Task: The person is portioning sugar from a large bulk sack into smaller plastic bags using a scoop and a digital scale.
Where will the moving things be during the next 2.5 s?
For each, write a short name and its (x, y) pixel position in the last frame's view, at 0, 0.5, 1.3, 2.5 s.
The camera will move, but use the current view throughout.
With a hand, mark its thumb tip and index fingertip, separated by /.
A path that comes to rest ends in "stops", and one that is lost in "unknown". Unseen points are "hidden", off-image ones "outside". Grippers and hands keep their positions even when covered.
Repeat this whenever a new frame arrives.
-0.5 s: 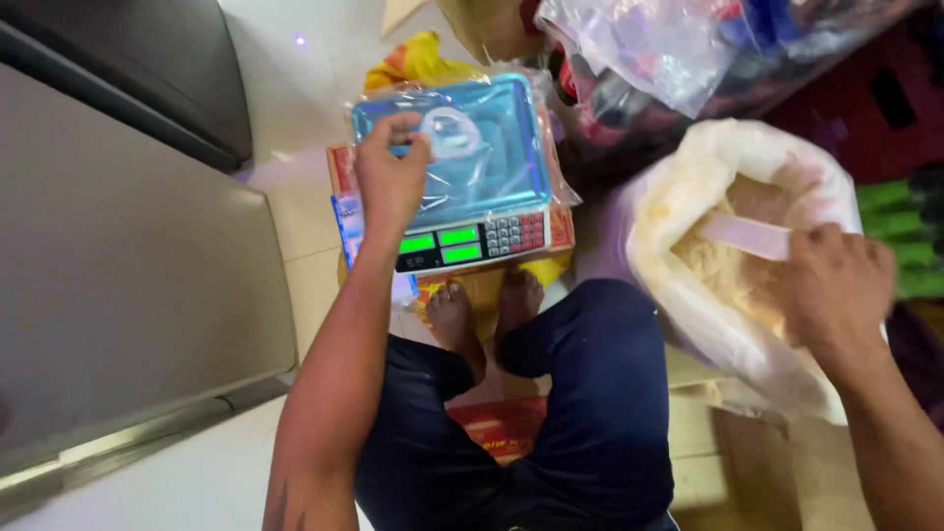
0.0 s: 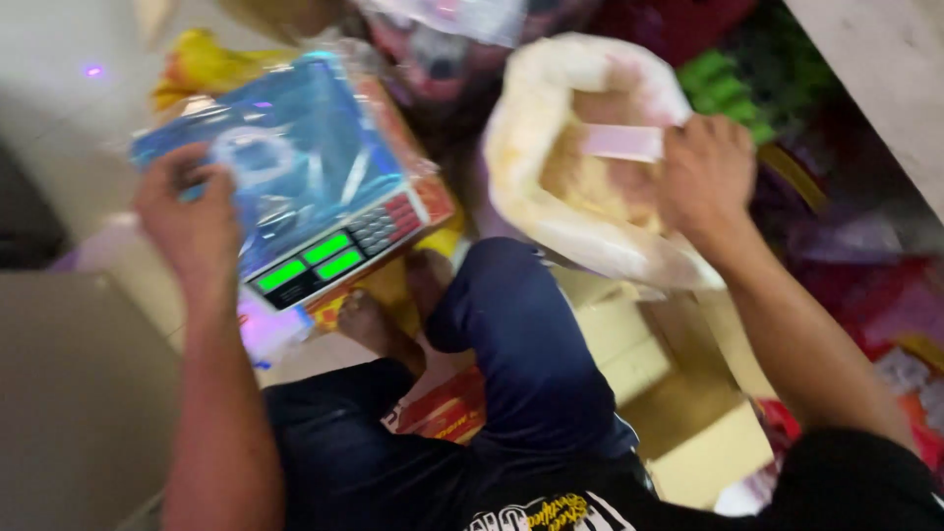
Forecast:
white plastic scoop: (624, 143) (601, 156) (603, 168) (638, 145)
small clear plastic bag with rolled rim: (251, 158) (244, 162) (259, 161) (271, 162)
left hand: (221, 176)/(204, 154) (216, 174)/(197, 157) (230, 170)/(202, 150) (240, 168)/(216, 145)
right hand: (623, 165)/(672, 132) (643, 173)/(650, 153) (639, 193)/(650, 172) (677, 187)/(685, 150)

